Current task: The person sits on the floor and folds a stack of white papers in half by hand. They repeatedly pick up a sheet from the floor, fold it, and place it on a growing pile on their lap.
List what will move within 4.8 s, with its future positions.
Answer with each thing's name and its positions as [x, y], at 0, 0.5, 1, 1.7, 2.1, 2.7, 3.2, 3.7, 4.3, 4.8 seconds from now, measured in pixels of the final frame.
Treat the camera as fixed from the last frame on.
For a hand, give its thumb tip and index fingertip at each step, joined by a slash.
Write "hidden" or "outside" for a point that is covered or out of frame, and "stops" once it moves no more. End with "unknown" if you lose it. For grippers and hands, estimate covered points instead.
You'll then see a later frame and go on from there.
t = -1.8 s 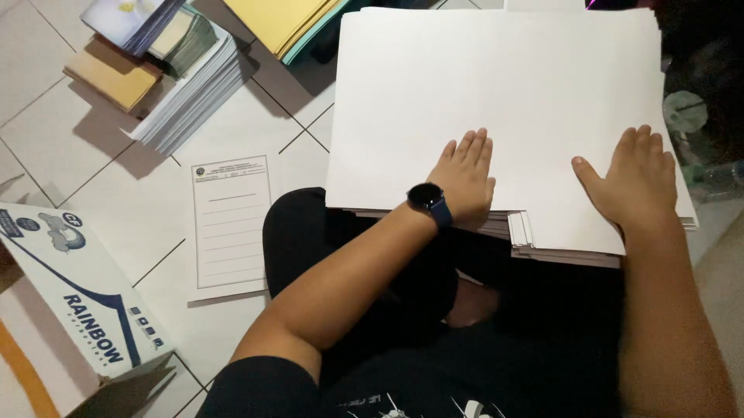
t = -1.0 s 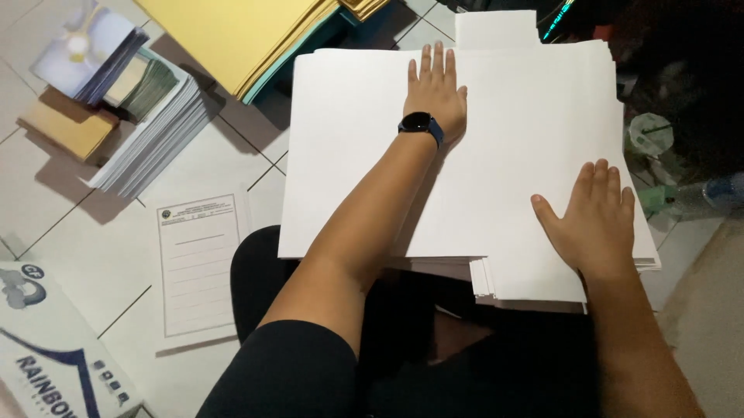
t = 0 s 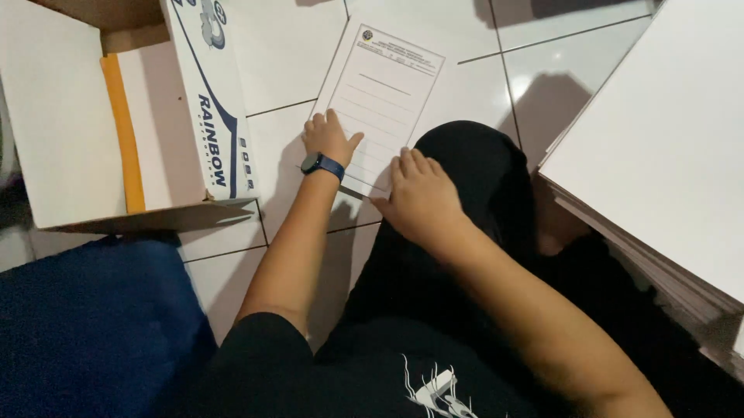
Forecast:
white printed paper folder: [378, 110] [379, 100] [351, 46] outside outside outside outside outside outside outside
left hand: [361, 137]/[335, 115] [340, 137]/[311, 115] [260, 74]/[259, 75] outside outside outside outside outside outside outside
right hand: [380, 199]/[403, 161] [384, 189]/[383, 172] [366, 137]/[391, 99] outside outside outside outside outside outside [706, 251]/outside

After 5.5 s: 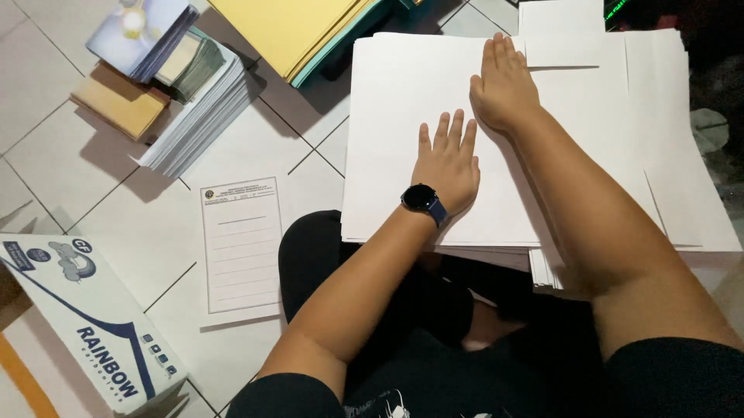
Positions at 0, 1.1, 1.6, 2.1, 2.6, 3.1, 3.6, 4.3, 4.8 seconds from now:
white printed paper folder: [517, 139] [477, 149] [464, 165] [489, 133] [479, 137] [464, 163] [490, 129] [506, 140] [511, 159]
left hand: [475, 159]/[473, 120] [502, 135]/[501, 97] [499, 133]/[498, 96] [512, 162]/[514, 129] [509, 147]/[501, 113] [516, 63]/[499, 32] [514, 172]/[507, 135] [502, 172]/[489, 132] [506, 176]/[494, 133]
right hand: [478, 79]/[491, 44] [626, 170]/[657, 137] [614, 76]/[633, 44] [630, 198]/[659, 169] [632, 200]/[660, 171] [633, 199]/[663, 167] [590, 222]/[608, 179] [542, 165]/[589, 132] [524, 76]/[556, 31]

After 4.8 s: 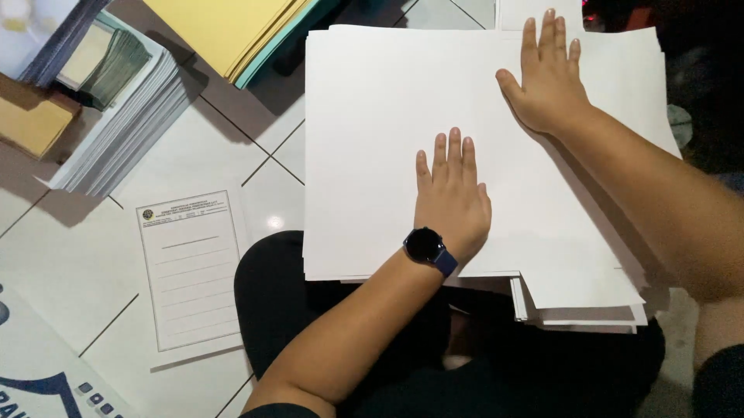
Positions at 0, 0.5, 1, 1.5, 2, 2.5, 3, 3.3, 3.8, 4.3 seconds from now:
white printed paper folder: [482, 153] [488, 146] [466, 138] stops
white printed paper folder: [189, 274] [189, 274] [189, 274] [189, 274] [189, 274] [189, 274] [211, 258] [211, 252] [114, 222] [597, 142]
left hand: [483, 186]/[469, 140] [481, 183]/[467, 138] [494, 204]/[488, 161] [498, 60]/[487, 25] [500, 151]/[495, 107] [211, 285]/[197, 273] [199, 318]/[157, 323] [169, 315]/[142, 315] [62, 376]/[50, 373] [480, 174]/[487, 144]
right hand: [500, 73]/[533, 21] [530, 100]/[556, 54] [548, 251]/[571, 208] [559, 238]/[592, 197] [561, 237]/[591, 198] [288, 324]/[298, 267] [265, 343]/[266, 317] [264, 337]/[266, 315] [297, 301]/[321, 236] [686, 226]/[706, 195]

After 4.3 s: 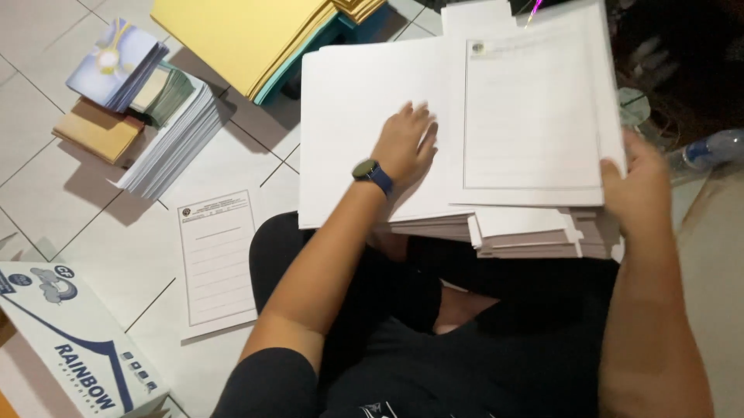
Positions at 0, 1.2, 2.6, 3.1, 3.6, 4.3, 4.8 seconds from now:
white printed paper folder: [532, 110] [515, 115] [509, 94] [451, 127] [456, 131] [451, 136] [443, 138]
left hand: [432, 138]/[436, 116] [453, 178]/[445, 132] [436, 150]/[446, 130] [425, 112]/[425, 82] [415, 120]/[407, 90] [437, 127]/[418, 91] [439, 129]/[440, 96]
right hand: [606, 161]/[620, 135] [589, 153]/[598, 140] [490, 174]/[479, 152] [437, 189]/[438, 152] [421, 123]/[426, 89] [487, 176]/[497, 143] [544, 142]/[560, 112]

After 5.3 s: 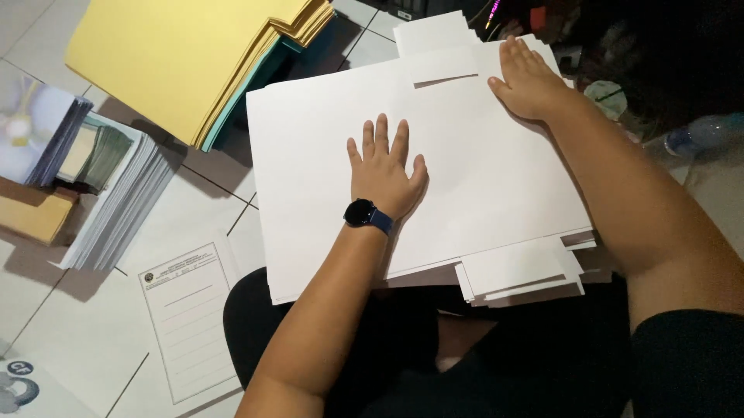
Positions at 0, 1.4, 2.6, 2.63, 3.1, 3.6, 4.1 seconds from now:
white printed paper folder: [413, 168] [427, 159] [438, 157] [439, 157] [440, 156] [425, 161] [425, 161]
left hand: [419, 159]/[404, 124] [412, 156]/[398, 123] [414, 156]/[395, 118] [415, 155]/[396, 117] [413, 153]/[392, 118] [410, 154]/[393, 120] [433, 186]/[411, 149]
right hand: [489, 78]/[503, 48] [426, 166]/[467, 122] [405, 100]/[430, 66] [404, 94]/[428, 60] [413, 64]/[420, 45] [476, 180]/[510, 149] [488, 237]/[507, 201]

